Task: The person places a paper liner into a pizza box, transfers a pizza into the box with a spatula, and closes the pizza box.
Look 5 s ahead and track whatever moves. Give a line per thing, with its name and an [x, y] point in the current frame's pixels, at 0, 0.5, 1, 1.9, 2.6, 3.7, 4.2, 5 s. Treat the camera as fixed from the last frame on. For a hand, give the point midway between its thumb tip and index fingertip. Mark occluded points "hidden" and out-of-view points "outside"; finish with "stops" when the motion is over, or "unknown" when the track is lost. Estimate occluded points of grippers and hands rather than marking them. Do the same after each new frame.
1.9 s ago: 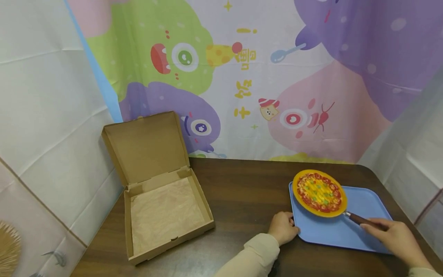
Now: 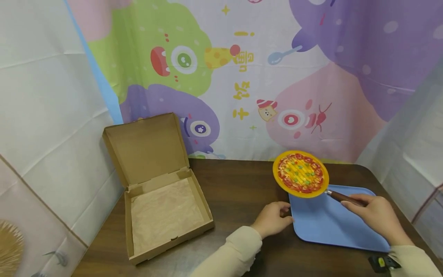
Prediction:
toy pizza with yellow crust: [300, 174] [290, 172] [275, 173] [246, 173] [220, 174] [178, 185] [170, 194] [164, 208]
metal spatula with wooden handle: [336, 195] [325, 192] [310, 190] [281, 184] [256, 182] [215, 187] [205, 192] [198, 204]
left hand: [286, 208] [262, 193] [221, 183] [151, 189] [134, 204] [131, 212] stops
right hand: [335, 197] [323, 194] [309, 192] [283, 185] [257, 184] [218, 187] [209, 193] [202, 203]

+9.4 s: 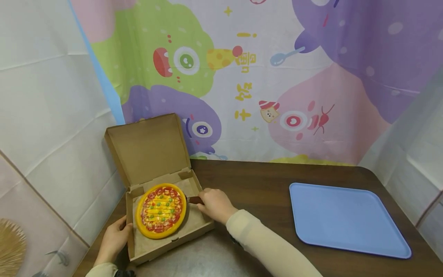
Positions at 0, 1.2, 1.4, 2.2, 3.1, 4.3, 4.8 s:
metal spatula with wooden handle: [193, 200] [194, 194] [194, 194] [194, 192] [197, 189] [201, 182] [209, 182]
right hand: [198, 200] [199, 195] [198, 194] [198, 192] [201, 189] [203, 183] [213, 184]

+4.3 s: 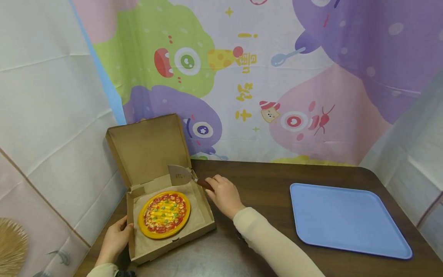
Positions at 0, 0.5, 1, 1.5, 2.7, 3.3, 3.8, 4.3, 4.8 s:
metal spatula with wooden handle: [202, 182] [210, 182] [233, 182] [270, 182] [343, 205] [368, 221] [371, 222] [369, 221] [365, 220]
right hand: [204, 183] [213, 184] [235, 184] [272, 185] [355, 213] [375, 227] [379, 230] [380, 230] [378, 217]

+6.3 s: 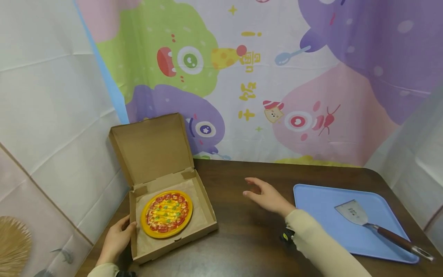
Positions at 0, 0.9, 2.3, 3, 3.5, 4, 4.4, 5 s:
toy pizza with yellow crust: [167, 215] [167, 215] [173, 215] [179, 214] [184, 215] [190, 214] [194, 214] [203, 214]
brown cardboard pizza box: [164, 189] [164, 189] [171, 188] [179, 188] [184, 188] [190, 188] [195, 187] [204, 187]
left hand: [136, 213] [136, 214] [141, 213] [149, 212] [153, 211] [159, 210] [163, 210] [173, 209]
right hand: [241, 183] [209, 194] [213, 198] [219, 200] [224, 201] [229, 202] [233, 202] [242, 203]

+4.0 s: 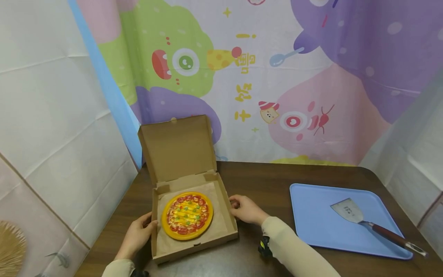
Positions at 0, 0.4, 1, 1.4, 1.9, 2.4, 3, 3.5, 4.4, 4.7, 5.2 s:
toy pizza with yellow crust: [188, 215] [191, 216] [200, 215] [206, 215] [215, 217] [221, 217] [231, 219] stops
brown cardboard pizza box: [188, 189] [192, 189] [201, 189] [207, 188] [216, 188] [224, 187] [236, 188] stops
left hand: [157, 212] [161, 212] [170, 211] [176, 211] [184, 209] [191, 208] [200, 207] [203, 208] [197, 188] [196, 172] [201, 161]
right hand: [227, 203] [231, 203] [239, 203] [245, 205] [253, 208] [261, 210] [271, 215] [273, 216] [278, 179] [278, 161] [271, 156]

